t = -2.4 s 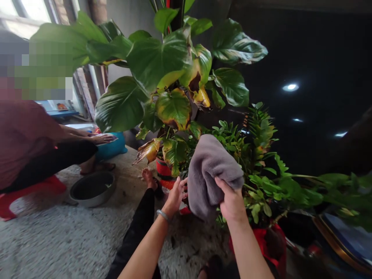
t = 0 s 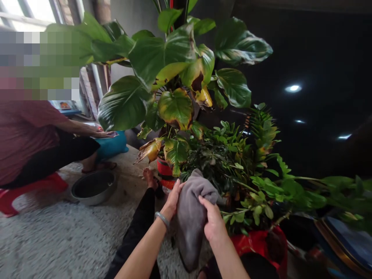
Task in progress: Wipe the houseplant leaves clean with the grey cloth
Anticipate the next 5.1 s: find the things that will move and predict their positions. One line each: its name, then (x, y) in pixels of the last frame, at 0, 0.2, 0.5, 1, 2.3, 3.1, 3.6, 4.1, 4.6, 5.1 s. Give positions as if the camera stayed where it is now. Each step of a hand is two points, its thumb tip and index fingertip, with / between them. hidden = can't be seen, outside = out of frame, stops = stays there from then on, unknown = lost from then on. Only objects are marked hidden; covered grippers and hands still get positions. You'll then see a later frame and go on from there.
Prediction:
grey cloth: (193, 209) (201, 179) (196, 197) (195, 165) (190, 209) (220, 180) (225, 185) (211, 202) (209, 201) (192, 205)
right hand: (198, 194)/(199, 192) (201, 183)/(207, 175) (195, 188)/(198, 185) (194, 170)/(199, 166) (190, 198)/(192, 193) (219, 180)/(223, 175) (224, 187)/(229, 183) (223, 193)/(224, 187) (218, 192)/(220, 187) (202, 192)/(203, 185)

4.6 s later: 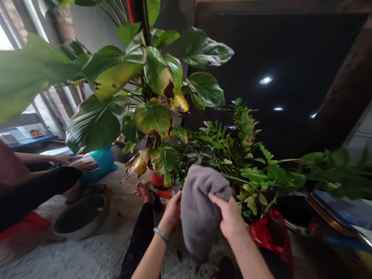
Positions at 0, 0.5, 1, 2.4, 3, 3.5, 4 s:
grey cloth: (202, 205) (184, 213) (191, 228) (301, 218) (262, 227) (252, 201) (289, 195)
small green leafy sprig: hidden hidden hidden (232, 211) (224, 189) (216, 203) (225, 202)
right hand: (209, 194)/(211, 188) (192, 198)/(193, 190) (197, 206)/(199, 202) (297, 228)/(294, 225) (277, 220)/(275, 218) (264, 202)/(263, 201) (294, 203)/(289, 198)

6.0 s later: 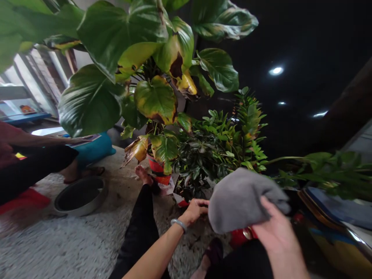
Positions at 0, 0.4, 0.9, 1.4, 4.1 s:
grey cloth: (244, 199) (228, 197) (234, 198) (232, 169) (195, 155)
left hand: (213, 211)/(214, 207) (207, 209)/(206, 203) (193, 178)/(194, 174) (189, 180)/(193, 182) (181, 180)/(188, 181)
right hand: (259, 196)/(257, 192) (234, 197)/(235, 196) (236, 201)/(239, 197) (234, 173)/(236, 170) (201, 161)/(202, 156)

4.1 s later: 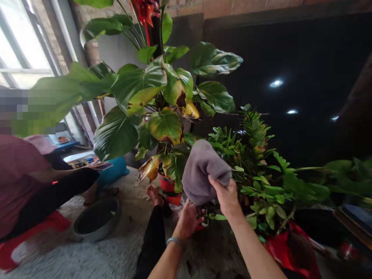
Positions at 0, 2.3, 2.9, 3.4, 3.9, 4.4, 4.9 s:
grey cloth: (203, 171) (192, 176) (191, 192) (216, 176) (261, 175) (266, 173) (252, 179)
left hand: (192, 197)/(200, 198) (174, 185)/(185, 183) (177, 186)/(188, 185) (188, 186)/(196, 186) (199, 192)/(201, 192) (199, 194)/(199, 196) (200, 197)/(195, 200)
right hand: (209, 177)/(210, 172) (192, 178)/(195, 176) (191, 191)/(192, 188) (218, 186)/(221, 183) (255, 180)/(260, 180) (255, 181)/(260, 179) (254, 183)/(256, 180)

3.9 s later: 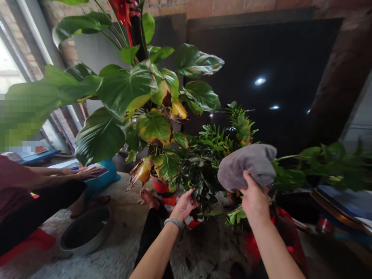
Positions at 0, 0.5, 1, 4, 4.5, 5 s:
grey cloth: (246, 167) (250, 165) (238, 171) (187, 162) (198, 149) (216, 167)
left hand: (192, 189)/(194, 190) (192, 191)/(193, 194) (194, 194)/(189, 197) (178, 179)/(179, 182) (177, 179)/(180, 180) (181, 182)/(183, 184)
right hand: (241, 172)/(246, 171) (241, 172)/(246, 170) (240, 174)/(242, 171) (188, 174)/(190, 174) (197, 170)/(198, 169) (217, 182)/(217, 177)

